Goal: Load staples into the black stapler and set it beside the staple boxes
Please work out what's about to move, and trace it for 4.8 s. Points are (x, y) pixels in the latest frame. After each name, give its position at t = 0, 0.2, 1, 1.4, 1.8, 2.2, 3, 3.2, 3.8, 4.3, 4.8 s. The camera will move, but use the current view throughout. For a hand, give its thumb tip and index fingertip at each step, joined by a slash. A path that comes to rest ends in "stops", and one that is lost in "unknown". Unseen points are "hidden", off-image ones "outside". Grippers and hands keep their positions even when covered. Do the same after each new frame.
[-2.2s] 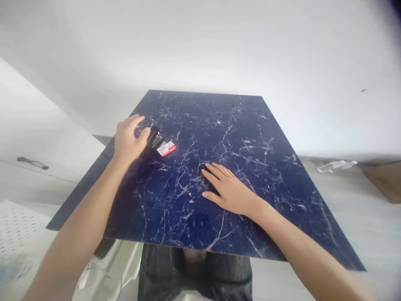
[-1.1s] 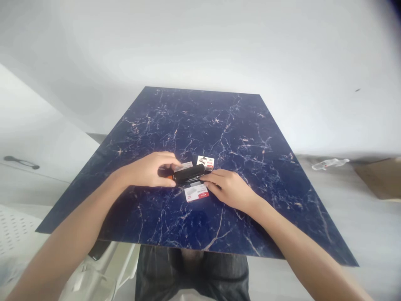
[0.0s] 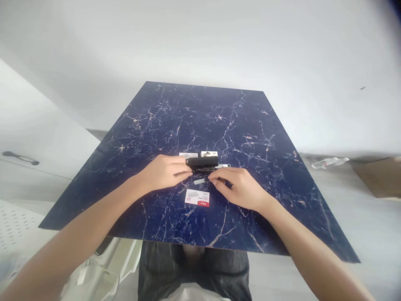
black stapler with orange button: (202, 164) (200, 163) (204, 163) (204, 163) (204, 163) (204, 163) (203, 160) (213, 166) stops
white and red staple box: (197, 197) (197, 197) (197, 197) (197, 197) (197, 197) (197, 197) (197, 197) (197, 197) (197, 197) (194, 198) (201, 173)
white and red staple box: (188, 156) (188, 156) (188, 156) (188, 156) (188, 156) (188, 156) (188, 156) (188, 156) (202, 175) stops
silver strip of staples: (199, 181) (200, 181) (225, 158) (221, 165) (221, 166) (222, 166) hidden hidden hidden hidden hidden
left hand: (190, 173)/(190, 174) (197, 183)/(196, 182) (185, 164)/(191, 164) (187, 163)/(191, 164) (188, 165)/(191, 164) (187, 166)/(191, 162) (192, 172)/(197, 155) (201, 189)/(211, 171) (196, 182)/(204, 170) (188, 206)/(193, 196) (196, 186)/(201, 168)
right hand: (216, 182)/(208, 181) (217, 178)/(209, 178) (233, 161)/(228, 160) (227, 167)/(222, 167) (228, 167)/(223, 167) (233, 165)/(229, 164) (215, 179)/(216, 176) (222, 167)/(222, 168) (215, 179)/(216, 153) stops

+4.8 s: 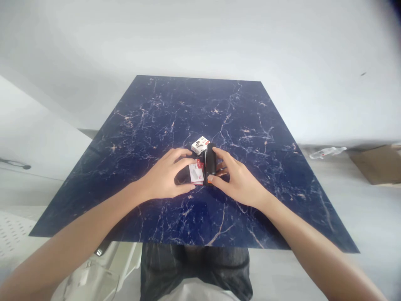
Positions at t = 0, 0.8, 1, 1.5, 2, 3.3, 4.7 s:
black stapler with orange button: (211, 163) (210, 163) (209, 164) (210, 164) (209, 163) (235, 154) (303, 132)
white and red staple box: (196, 171) (197, 172) (197, 172) (197, 172) (197, 172) (219, 162) (274, 141)
white and red staple box: (198, 182) (197, 183) (198, 183) (197, 184) (197, 184) (219, 173) (275, 149)
small white box with stapler picture: (200, 145) (200, 145) (200, 145) (200, 145) (198, 150) (219, 144) (271, 127)
left hand: (193, 184)/(197, 166) (193, 184)/(193, 174) (194, 185)/(192, 175) (195, 169)/(197, 152) (197, 155)/(201, 150) (217, 177)/(225, 142) (210, 160)/(212, 147)
right hand: (212, 177)/(211, 148) (212, 176)/(210, 148) (211, 176)/(210, 148) (212, 177)/(210, 148) (211, 177)/(209, 149) (231, 164)/(230, 139) (219, 163)/(218, 138)

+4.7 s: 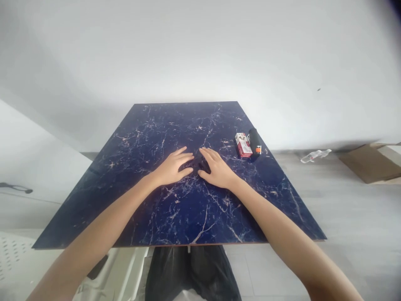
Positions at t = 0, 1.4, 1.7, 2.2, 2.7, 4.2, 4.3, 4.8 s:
black stapler with orange button: (255, 142) (255, 142) (255, 142) (255, 142) (255, 142) (121, 155) (124, 156) (131, 155)
white and red staple box: (245, 149) (245, 149) (245, 149) (245, 149) (245, 149) (115, 160) (115, 160) (115, 166)
small white box with stapler picture: (241, 138) (241, 138) (241, 138) (241, 138) (241, 138) (124, 148) (127, 148) (131, 147)
left hand: (193, 168)/(195, 158) (192, 186)/(196, 166) (192, 186)/(197, 166) (192, 186)/(196, 167) (186, 173)/(192, 162) (126, 168)/(130, 160) stops
right hand: (201, 170)/(199, 150) (187, 189)/(187, 165) (187, 189)/(188, 165) (187, 190)/(186, 165) (245, 140)/(261, 126) (139, 152)/(135, 143) (141, 153)/(134, 146) (155, 145)/(148, 145)

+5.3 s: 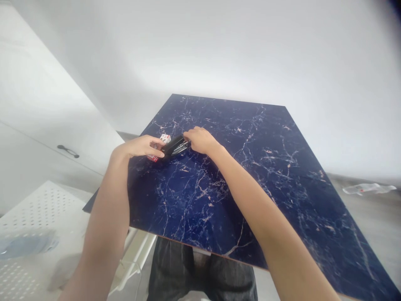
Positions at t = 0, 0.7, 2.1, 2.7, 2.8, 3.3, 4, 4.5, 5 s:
black stapler with orange button: (175, 146) (174, 146) (172, 144) (172, 144) (172, 144) (172, 144) (172, 144) (172, 144) (166, 142)
white and red staple box: (155, 154) hidden (202, 157) (181, 150) (177, 149) stops
left hand: (165, 156)/(168, 151) (170, 158)/(167, 155) (202, 159)/(204, 148) (203, 155)/(204, 147) (217, 168)/(219, 156) (229, 203)/(233, 178) (228, 200)/(232, 178) (228, 199)/(232, 179) (171, 142)/(159, 141)
right hand: (195, 141)/(188, 141) (196, 148)/(193, 144) (214, 177)/(206, 173) (218, 180)/(208, 173) (224, 183)/(216, 170) (222, 209)/(223, 171) (222, 206)/(222, 172) (223, 205)/(222, 171) (226, 203)/(220, 179)

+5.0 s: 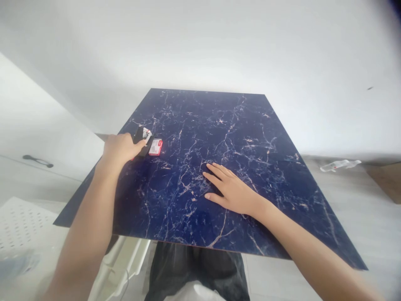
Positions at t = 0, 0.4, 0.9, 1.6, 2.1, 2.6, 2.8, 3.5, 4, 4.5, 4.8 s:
black stapler with orange button: (142, 141) (167, 137) (192, 166) (196, 169) (201, 167) (203, 170) (201, 170) (201, 170) (200, 171) (198, 167) (206, 165)
white and red staple box: (156, 147) (156, 147) (156, 147) (176, 175) (182, 171) stops
small white box with stapler picture: (147, 134) (147, 134) (144, 134) (187, 157) (191, 153) stops
silver strip of staples: hidden hidden hidden (202, 142) hidden hidden hidden (224, 171) (224, 172) hidden hidden
left hand: (148, 141)/(136, 141) (168, 146)/(164, 139) (154, 135)/(151, 126) (190, 160)/(194, 154) (194, 180)/(201, 163) (191, 174)/(197, 168) (190, 174)/(196, 167) (189, 172)/(195, 166) (189, 176)/(193, 168) (191, 175)/(194, 168) (205, 180)/(208, 165)
right hand: (206, 197)/(201, 173) (207, 192)/(203, 167) (210, 179)/(209, 155) (221, 162)/(211, 151) (215, 160)/(207, 158) (225, 174)/(222, 169) (233, 171)/(226, 168) (227, 173)/(221, 173) (234, 172)/(232, 173) (210, 195)/(213, 193) (213, 175)/(217, 173)

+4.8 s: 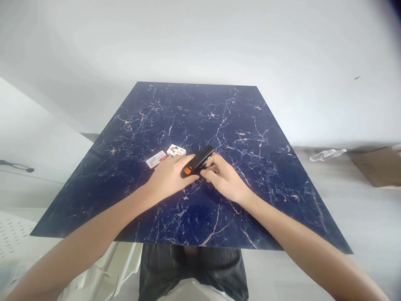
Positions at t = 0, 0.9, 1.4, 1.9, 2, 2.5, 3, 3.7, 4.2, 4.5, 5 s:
black stapler with orange button: (197, 161) (207, 164) stops
white and red staple box: (172, 169) (172, 169) (180, 179) (191, 182) stops
white and red staple box: (156, 159) (164, 159) (180, 172) (191, 174) stops
small white box with stapler picture: (176, 151) (176, 151) (176, 151) (176, 151) (176, 151) (176, 151) (176, 151) (186, 148) (194, 154) stops
left hand: (196, 177)/(199, 162) (166, 172)/(171, 154) (183, 183)/(183, 168) (190, 185)/(195, 168) (192, 184)/(196, 167) (193, 185)/(198, 165) (194, 186)/(201, 163) (180, 157)/(187, 148) (177, 166)/(196, 154) (184, 183)/(197, 154) (186, 184)/(194, 156)
right hand: (203, 172)/(208, 170) (208, 164)/(213, 145) (207, 163)/(211, 146) (207, 164)/(209, 147) stops

